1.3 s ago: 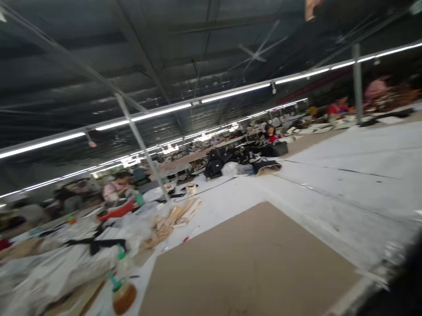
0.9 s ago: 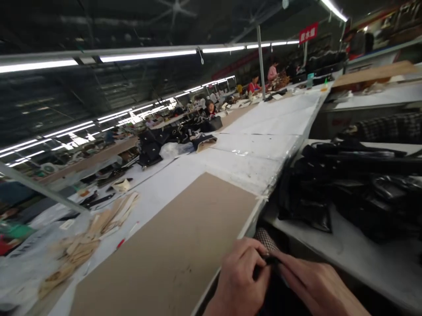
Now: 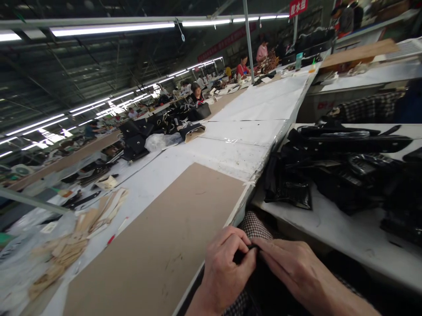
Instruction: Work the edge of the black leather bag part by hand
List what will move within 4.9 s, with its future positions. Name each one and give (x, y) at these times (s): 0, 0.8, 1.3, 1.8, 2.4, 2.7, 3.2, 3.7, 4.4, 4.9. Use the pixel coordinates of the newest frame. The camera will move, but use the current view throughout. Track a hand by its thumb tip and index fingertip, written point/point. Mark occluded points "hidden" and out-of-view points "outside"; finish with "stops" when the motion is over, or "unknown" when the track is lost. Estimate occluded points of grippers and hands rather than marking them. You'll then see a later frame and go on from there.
black leather bag part: (267, 285) (255, 277) (250, 270) (252, 274) (256, 279) (257, 277) (259, 277) (261, 275) (254, 271) (251, 269)
left hand: (249, 248)/(246, 261) (230, 248)/(238, 246) (226, 252)/(234, 242) (230, 246)/(234, 239) (234, 250)/(235, 248) (234, 253)/(233, 255) (237, 250)/(241, 251) (235, 241)/(234, 251) (234, 241)/(229, 238) (235, 249)/(230, 244)
right hand: (267, 253)/(255, 258) (260, 235)/(249, 233) (253, 230)/(244, 234) (245, 245)/(241, 239) (253, 241)/(249, 250) (253, 241)/(246, 249) (253, 242)/(249, 249) (251, 241)/(246, 237) (244, 236)/(231, 235) (246, 234)/(235, 233)

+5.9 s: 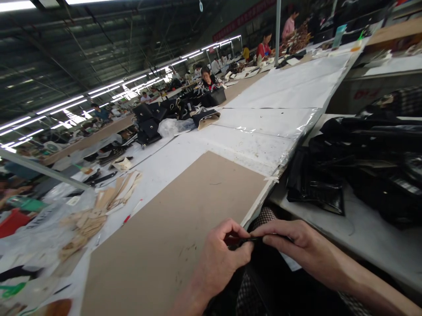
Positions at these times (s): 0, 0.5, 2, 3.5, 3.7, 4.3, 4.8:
black leather bag part: (274, 281) (280, 285) (288, 288) (288, 290) (285, 289) (284, 298) (288, 292)
left hand: (251, 245)/(247, 244) (256, 248)/(249, 245) (255, 244)/(258, 241) (255, 247)/(259, 242) (251, 243)/(257, 243) (243, 251)/(252, 255) (250, 248)/(258, 257)
right hand: (263, 238)/(251, 236) (262, 253)/(257, 246) (268, 239)/(263, 241) (270, 241)/(262, 240) (270, 240)/(262, 240) (269, 251)/(258, 251) (270, 241)/(259, 239)

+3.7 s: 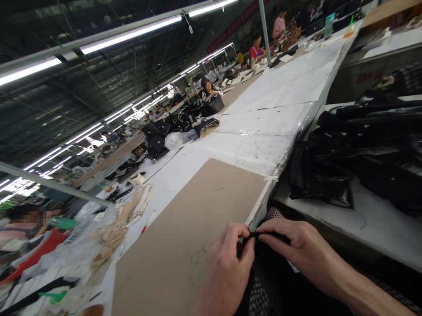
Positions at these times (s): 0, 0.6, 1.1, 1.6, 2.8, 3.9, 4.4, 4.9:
black leather bag part: (277, 279) (277, 288) (280, 282) (279, 285) (280, 283) (267, 280) (274, 283) (275, 280)
left hand: (246, 240)/(251, 240) (240, 249)/(247, 251) (246, 245)/(252, 252) (246, 243)/(254, 248) (253, 247)/(253, 242) (245, 254)/(245, 245) (253, 257)/(251, 244) (253, 249)/(252, 249)
right hand: (263, 236)/(256, 236) (263, 246)/(253, 247) (264, 238)/(253, 236) (264, 242)/(251, 241) (267, 237)/(259, 241) (251, 254)/(251, 249) (256, 244)/(257, 251) (256, 243)/(256, 251)

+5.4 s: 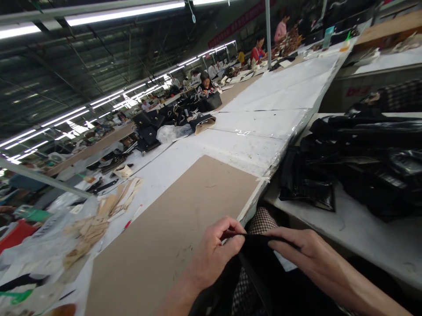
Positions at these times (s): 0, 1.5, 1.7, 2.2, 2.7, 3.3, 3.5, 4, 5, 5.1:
black leather bag part: (272, 277) (277, 282) (279, 279) (283, 283) (288, 285) (278, 282) (276, 281) (270, 284) (268, 278) (269, 278)
left hand: (241, 238)/(243, 240) (255, 247)/(266, 242) (253, 245)/(265, 240) (259, 241)/(269, 253) (259, 246)/(269, 247) (258, 248)/(257, 225) (256, 246)/(255, 228) (246, 247)/(245, 234) (248, 240)/(254, 238) (250, 239)/(255, 238)
right hand: (271, 240)/(259, 238) (272, 244)/(256, 235) (271, 242)/(253, 234) (276, 244)/(267, 250) (280, 243)/(270, 238) (272, 238)/(266, 242) (267, 237)/(263, 243) (264, 246)/(266, 259) (271, 237)/(275, 247) (271, 236)/(276, 246)

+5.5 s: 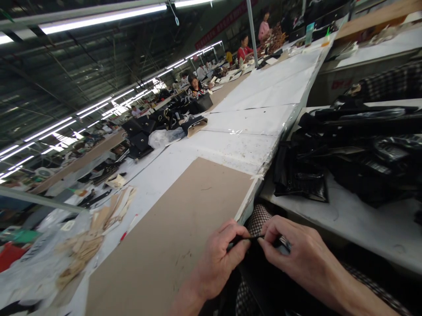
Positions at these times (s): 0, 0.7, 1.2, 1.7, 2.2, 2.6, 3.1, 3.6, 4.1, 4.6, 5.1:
black leather bag part: (269, 281) (282, 281) (284, 282) (277, 275) (279, 283) (280, 284) (285, 284) (284, 284) (287, 291) (303, 311) outside
left hand: (248, 243)/(253, 245) (260, 237)/(263, 242) (256, 239)/(265, 246) (255, 240)/(257, 239) (252, 245)/(253, 242) (255, 243)/(258, 240) (259, 240)/(264, 241) (260, 242)/(263, 242) (250, 249)/(252, 246) (269, 252)/(268, 260) (255, 252)/(266, 268)
right hand: (268, 240)/(273, 249) (282, 249)/(281, 230) (276, 249)/(261, 241) (267, 242)/(254, 234) (267, 244)/(254, 238) (272, 252)/(258, 236) (267, 244)/(268, 245) (274, 248)/(270, 250) (272, 242)/(261, 237) (300, 275)/(261, 244) (297, 279)/(266, 241)

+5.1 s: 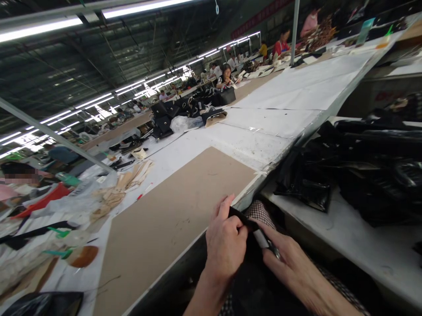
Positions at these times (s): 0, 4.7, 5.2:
black leather bag part: (258, 276) (294, 251) (271, 260)
right hand: (267, 249)/(251, 220) (299, 222)/(283, 215) (261, 230)/(256, 220)

